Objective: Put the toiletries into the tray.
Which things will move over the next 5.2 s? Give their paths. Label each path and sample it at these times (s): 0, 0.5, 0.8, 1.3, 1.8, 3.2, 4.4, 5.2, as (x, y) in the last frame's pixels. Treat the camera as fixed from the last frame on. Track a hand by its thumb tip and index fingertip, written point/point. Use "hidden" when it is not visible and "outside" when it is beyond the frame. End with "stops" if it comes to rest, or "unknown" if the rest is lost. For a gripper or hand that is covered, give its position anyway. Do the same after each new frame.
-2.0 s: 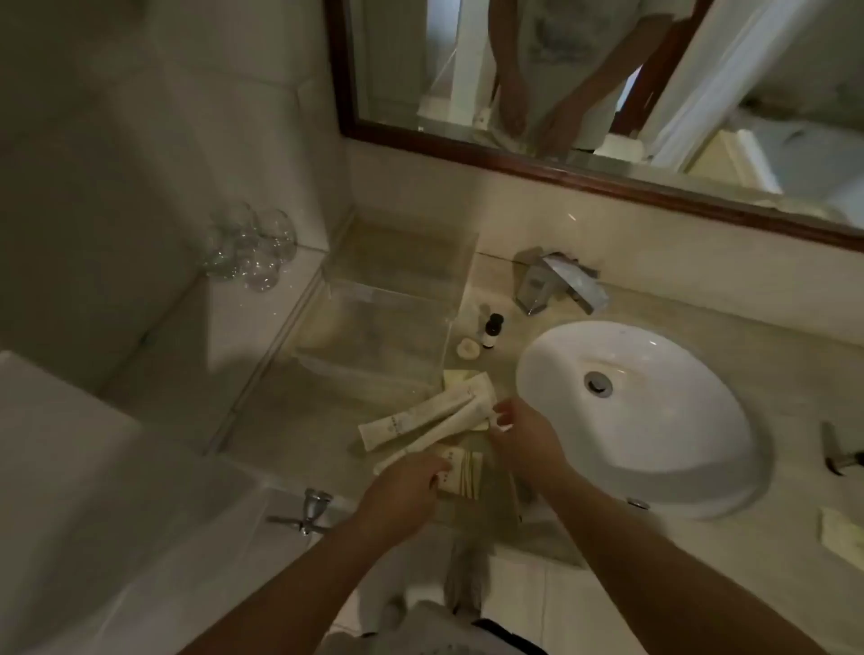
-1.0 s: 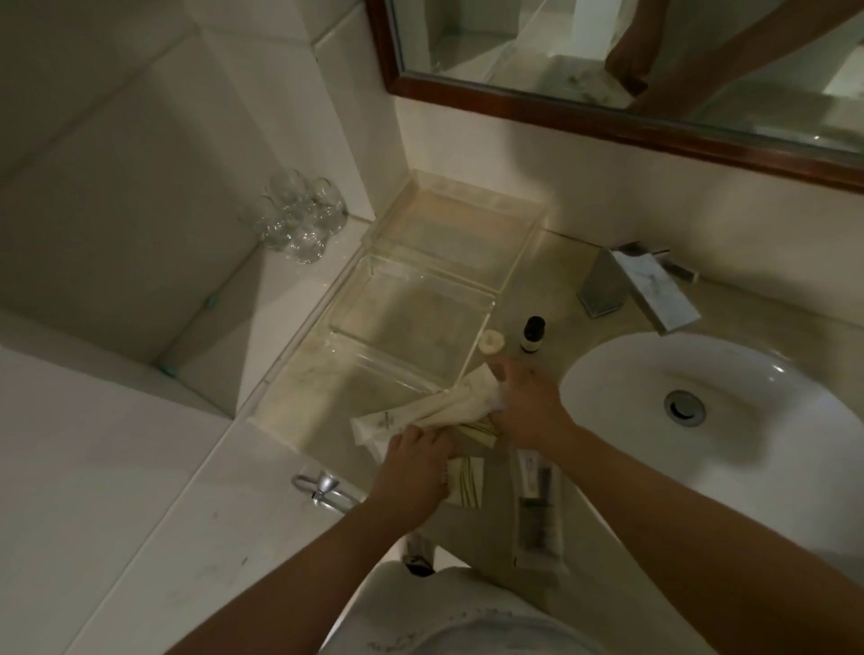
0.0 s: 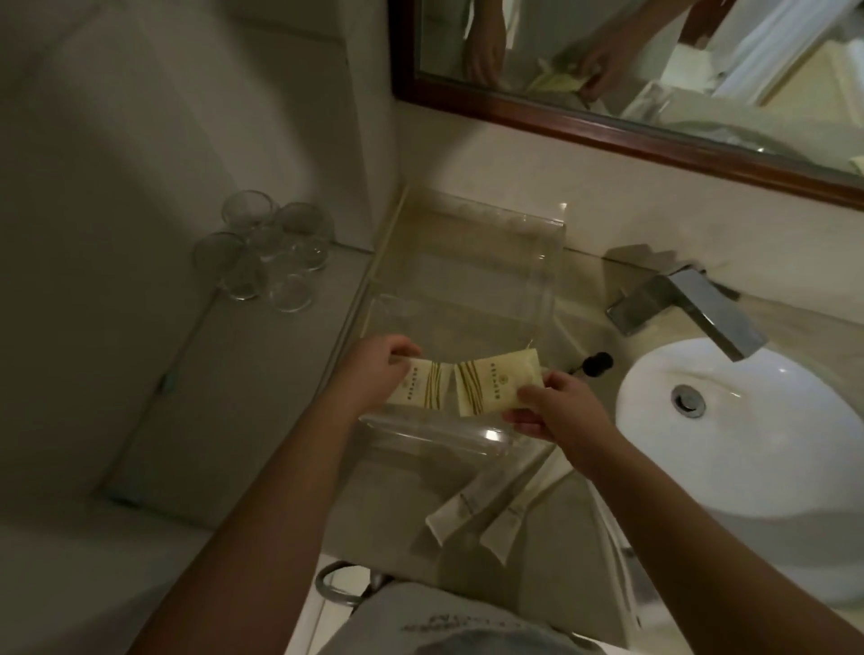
yellow striped sachet: (421, 384) (426, 392) (423, 391) (415, 389) (408, 384) (393, 382) stops
yellow striped sachet: (498, 382) (479, 404) (491, 386) (475, 404) (455, 396) (460, 391) (460, 391) hidden
long white toiletry packet: (483, 492) (483, 492) (483, 492) (483, 492) (483, 492) (504, 460) (494, 363) (443, 361)
long white toiletry packet: (529, 496) (529, 496) (529, 496) (529, 496) (529, 496) (494, 496) (452, 406) (453, 413)
left hand: (405, 360)/(423, 354) (404, 374)/(412, 367) (404, 388)/(417, 377) (400, 403)/(416, 382) (403, 401)/(413, 390) (452, 531)/(447, 500) (405, 389)/(417, 382) (446, 430)/(445, 411)
right hand: (520, 392)/(517, 385) (494, 418)/(506, 430) (503, 363)/(500, 357) (459, 370)/(454, 381) (464, 406)/(461, 372) (546, 457)/(552, 451) (495, 362)/(490, 347) (440, 367)/(437, 358)

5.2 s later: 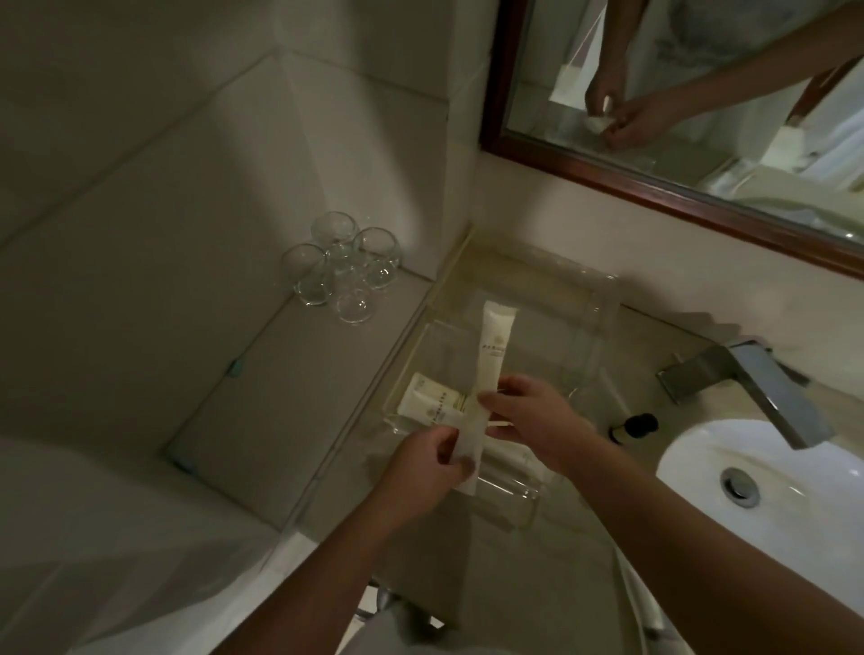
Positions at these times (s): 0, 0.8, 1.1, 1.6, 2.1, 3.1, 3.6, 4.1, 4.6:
long white toiletry packet: (483, 392) (477, 411) (477, 411) (477, 424) (482, 420) (474, 413) stops
small round soap: hidden hidden hidden hidden hidden hidden hidden (537, 415) (429, 396)
small dark bottle with white label: (632, 429) (632, 429) (632, 429) (632, 429) (632, 429) (632, 429) (633, 426) (620, 407) (513, 408)
left hand: (477, 458)/(479, 440) (436, 452)/(443, 449) (451, 452)/(457, 413) (460, 450)/(456, 398) (492, 464)/(492, 415) (605, 453)/(609, 437) (588, 423)/(587, 420) (529, 429)/(539, 404) (422, 410)/(435, 380)
right hand: (480, 396)/(479, 388) (478, 404)/(477, 400) (478, 405)/(478, 402) (478, 408)/(480, 401) (539, 421)/(539, 417) (634, 491)/(656, 478) (613, 433)/(624, 413) (597, 418)/(607, 401) (500, 423)/(501, 392)

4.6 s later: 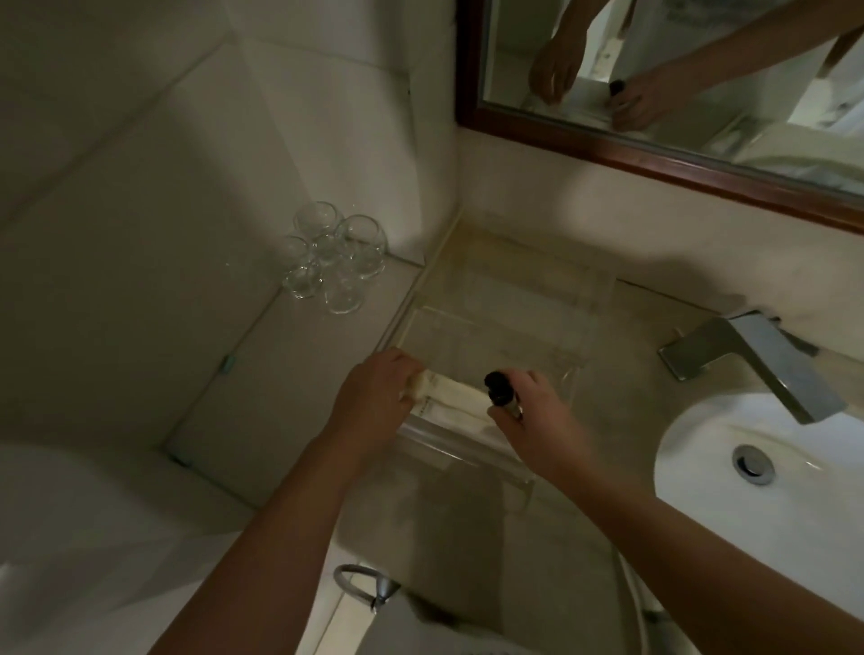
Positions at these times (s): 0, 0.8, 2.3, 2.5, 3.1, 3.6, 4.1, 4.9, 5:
small round soap: (419, 384) (424, 362) (435, 338) stops
small dark bottle with white label: (502, 393) (458, 371) (479, 363) (473, 371) (464, 372) (463, 371) (476, 380) stops
razor kit in clear wrapper: (656, 598) (656, 598) (656, 598) (656, 598) (656, 598) (656, 598) (656, 598) (628, 580) (619, 555)
left hand: (411, 398)/(423, 367) (415, 365)/(432, 345) (423, 349)/(433, 328) (425, 346)/(433, 327) (425, 346)/(432, 327) (426, 344)/(431, 326) (486, 351)/(492, 333) (560, 521)/(563, 504) (542, 497)/(543, 489)
right hand: (490, 408)/(491, 377) (459, 374)/(456, 365) (476, 367)/(479, 353) (472, 372)/(471, 359) (462, 375)/(462, 360) (461, 374)/(467, 358) (574, 408)/(578, 391) (627, 581)/(638, 557) (618, 557)/(620, 552)

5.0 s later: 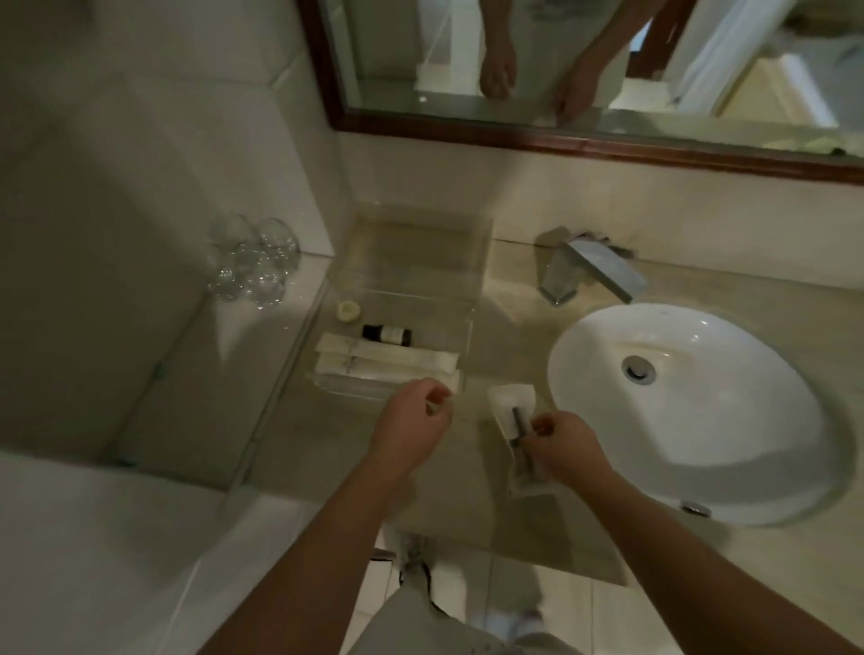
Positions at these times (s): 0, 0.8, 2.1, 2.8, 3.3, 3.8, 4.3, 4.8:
razor kit in clear wrapper: (521, 436) (438, 335) (415, 348) (438, 338) (443, 335) (456, 356) stops
left hand: (451, 403)/(451, 397) (438, 364)/(444, 345) (415, 338)/(408, 329) (425, 353)/(424, 355) (424, 357)/(426, 359) (577, 392)/(576, 374) outside outside
right hand: (524, 442)/(527, 440) (441, 350)/(452, 332) (436, 318)/(424, 324) (434, 353)/(428, 325) (439, 355)/(442, 320) (595, 410)/(605, 366) outside outside

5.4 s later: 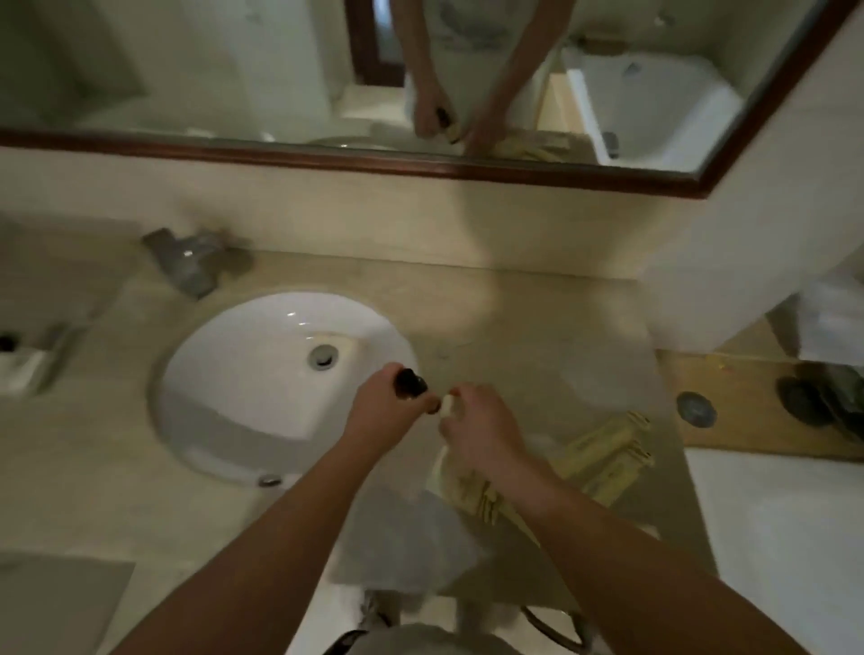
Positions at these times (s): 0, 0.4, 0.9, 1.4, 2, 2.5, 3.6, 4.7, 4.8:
small dark bottle with white label: (414, 388) (51, 451) outside outside (8, 307) stops
small round soap: (448, 404) (167, 421) outside outside outside (3, 321) hidden outside outside
left hand: (439, 400)/(415, 395) (84, 445)/(51, 454) outside outside (1, 311)/(1, 300) outside outside outside outside
right hand: (443, 417)/(451, 393) (153, 437)/(168, 412) outside outside outside/(3, 312) outside/(8, 314) outside outside outside

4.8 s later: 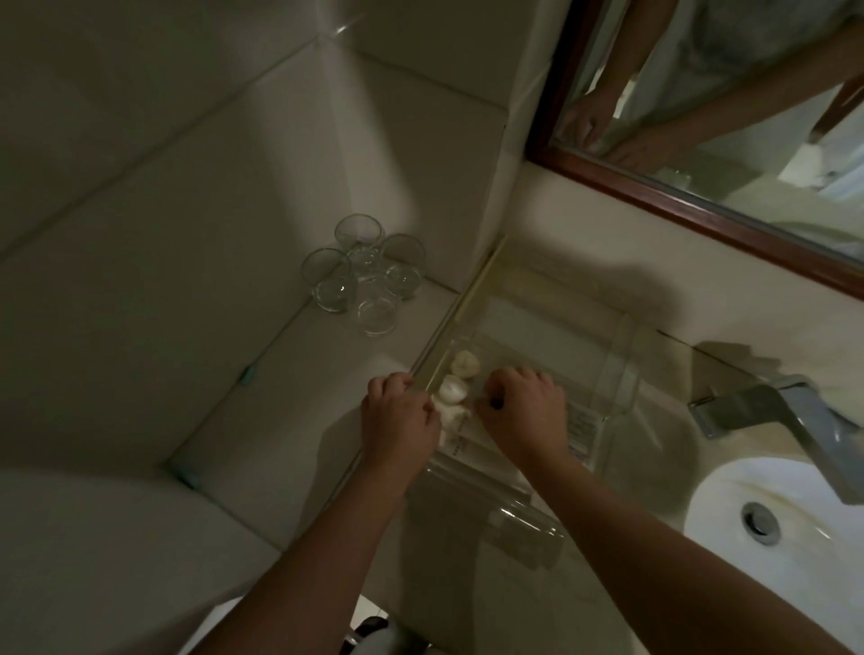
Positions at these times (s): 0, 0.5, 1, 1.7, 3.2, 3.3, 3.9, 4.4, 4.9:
yellow striped sachet: hidden hidden hidden outside outside outside outside outside (520, 492)
yellow striped sachet: hidden hidden hidden outside outside outside outside outside (629, 509)
left hand: (431, 409)/(427, 408) (451, 398)/(444, 392) (451, 399)/(446, 388) (818, 637)/(816, 618) outside outside outside (548, 648)/(539, 648) (480, 433)/(485, 434)
right hand: (479, 399)/(489, 393) (508, 413)/(516, 401) (507, 406)/(507, 400) outside outside outside outside (697, 611)/(688, 612) (591, 515)/(589, 501)

